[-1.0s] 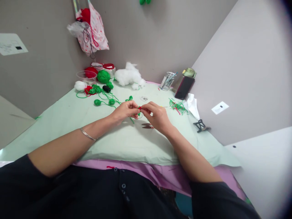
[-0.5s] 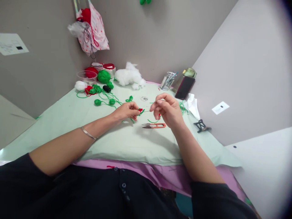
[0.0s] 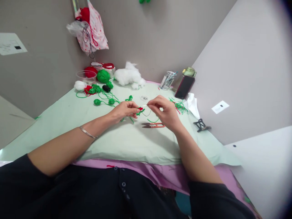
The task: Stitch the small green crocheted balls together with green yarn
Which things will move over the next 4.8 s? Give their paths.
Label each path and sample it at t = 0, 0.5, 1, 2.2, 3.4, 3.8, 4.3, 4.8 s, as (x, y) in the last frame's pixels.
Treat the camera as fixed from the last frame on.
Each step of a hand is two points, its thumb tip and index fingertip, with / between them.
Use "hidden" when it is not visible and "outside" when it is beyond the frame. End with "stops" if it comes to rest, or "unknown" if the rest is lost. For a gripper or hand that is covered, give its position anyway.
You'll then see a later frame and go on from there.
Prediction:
sewing needle: (145, 105) (145, 108) (145, 108) hidden hidden (152, 102) (144, 106) (144, 106)
left hand: (142, 111)/(139, 110) (142, 109)/(139, 109) (142, 109)/(141, 108) (143, 108)/(141, 107) (144, 108)/(141, 108) (141, 108)/(136, 107) (141, 106)/(141, 105) (143, 110)/(145, 110)
right hand: (150, 104)/(149, 106) (148, 107)/(146, 109) (148, 107)/(146, 109) (146, 106)/(147, 109) (144, 108)/(141, 110) (159, 99)/(157, 104) (146, 107)/(145, 109) (145, 107)/(144, 110)

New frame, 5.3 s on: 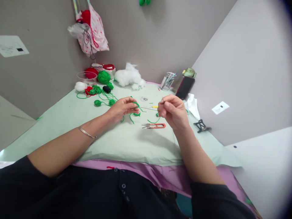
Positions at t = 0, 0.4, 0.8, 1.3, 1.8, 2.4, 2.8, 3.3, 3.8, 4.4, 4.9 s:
sewing needle: (145, 107) (145, 107) (143, 108) (142, 108) hidden hidden hidden hidden (152, 104) (143, 108) (143, 109)
short black thread: (148, 109) (144, 116) (144, 116) (144, 115) hidden hidden hidden hidden (146, 110) stops
left hand: (140, 106)/(137, 104) (140, 105)/(136, 103) (141, 106)/(137, 105) (143, 108)/(136, 107) (141, 109)/(140, 109) (142, 109)/(140, 106) (142, 108)/(140, 104) (143, 108)/(140, 105) (139, 108)/(136, 105) (141, 107)/(138, 106) (141, 106)/(139, 106)
right hand: (163, 103)/(159, 104) (148, 107)/(147, 109) (147, 109)/(146, 112) (146, 109)/(144, 112) (143, 105)/(143, 110) (144, 108)/(144, 108) (142, 112)/(141, 111) (142, 110)/(141, 110) (157, 104)/(154, 107) (148, 108)/(144, 109) (149, 108)/(144, 110)

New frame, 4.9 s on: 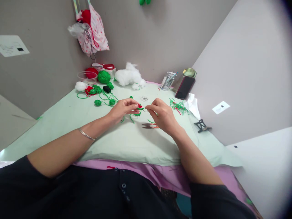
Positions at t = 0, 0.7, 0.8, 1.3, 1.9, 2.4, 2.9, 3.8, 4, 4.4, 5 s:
short black thread: (146, 111) (148, 113) (148, 113) hidden hidden hidden hidden hidden hidden hidden (139, 119)
left hand: (141, 106)/(139, 106) (142, 108)/(142, 108) (142, 108)/(142, 108) (142, 109)/(140, 108) (139, 107)/(136, 107) (136, 104)/(134, 104) (142, 105)/(137, 104) (140, 104)/(136, 104) (141, 105)/(136, 104) (140, 105)/(136, 105) (137, 102)/(132, 102)
right hand: (149, 108)/(144, 110) (150, 108)/(145, 110) (149, 109)/(145, 110) (144, 111)/(141, 110) (135, 129)/(130, 132) (148, 128)/(148, 124) (141, 112)/(140, 113) (139, 110)/(138, 109) (140, 109)/(140, 111) (139, 115)/(139, 116) (152, 125)/(150, 122)

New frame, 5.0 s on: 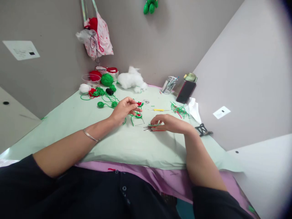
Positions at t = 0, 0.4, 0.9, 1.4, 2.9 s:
orange thread snips: (155, 128) (153, 123) (152, 110) (150, 110) (150, 113)
right hand: (153, 128)/(151, 125) (153, 123)/(154, 127) (147, 115)/(148, 111) (147, 113)/(147, 110) (148, 116)/(148, 116)

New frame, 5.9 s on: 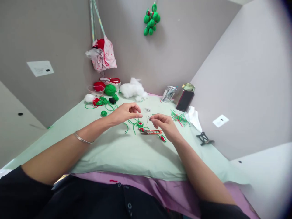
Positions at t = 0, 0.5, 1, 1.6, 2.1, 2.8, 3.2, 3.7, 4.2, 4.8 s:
sewing needle: (149, 117) (149, 119) (152, 118) (155, 117) (155, 114) (149, 109) (144, 116) (148, 112) (142, 117) (144, 115)
small green crocheted ball: (117, 113) (117, 113) (117, 113) (117, 113) (116, 112) (136, 102) (133, 105) (137, 123) (135, 124) (137, 126)
short black thread: (147, 121) (143, 111) (177, 105) hidden hidden hidden hidden hidden hidden hidden
left hand: (147, 117)/(143, 115) (141, 104)/(139, 105) (180, 101)/(180, 99) (136, 89)/(133, 90) (122, 112)/(120, 110) (137, 100)/(136, 102) (134, 103)/(132, 103) (144, 121)/(147, 119) (141, 112)/(142, 114) (142, 117)/(147, 113)
right hand: (152, 120)/(150, 121) (150, 122)/(149, 124) (145, 139)/(143, 141) (156, 118)/(156, 120) (157, 114)/(157, 116) (153, 109)/(152, 111) (145, 116)/(145, 119) (149, 114)/(149, 117) (142, 117)/(143, 120) (145, 116)/(143, 116)

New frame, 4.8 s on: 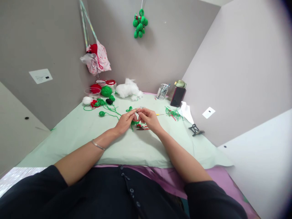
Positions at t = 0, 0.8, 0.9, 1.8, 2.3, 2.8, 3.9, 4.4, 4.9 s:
left hand: (136, 114)/(141, 111) (135, 115)/(141, 111) (135, 116)/(141, 111) (132, 116)/(138, 112) (133, 116)/(139, 114) (133, 115)/(137, 113) (134, 114)/(132, 115) (131, 112)/(129, 112) (138, 117)/(138, 116)

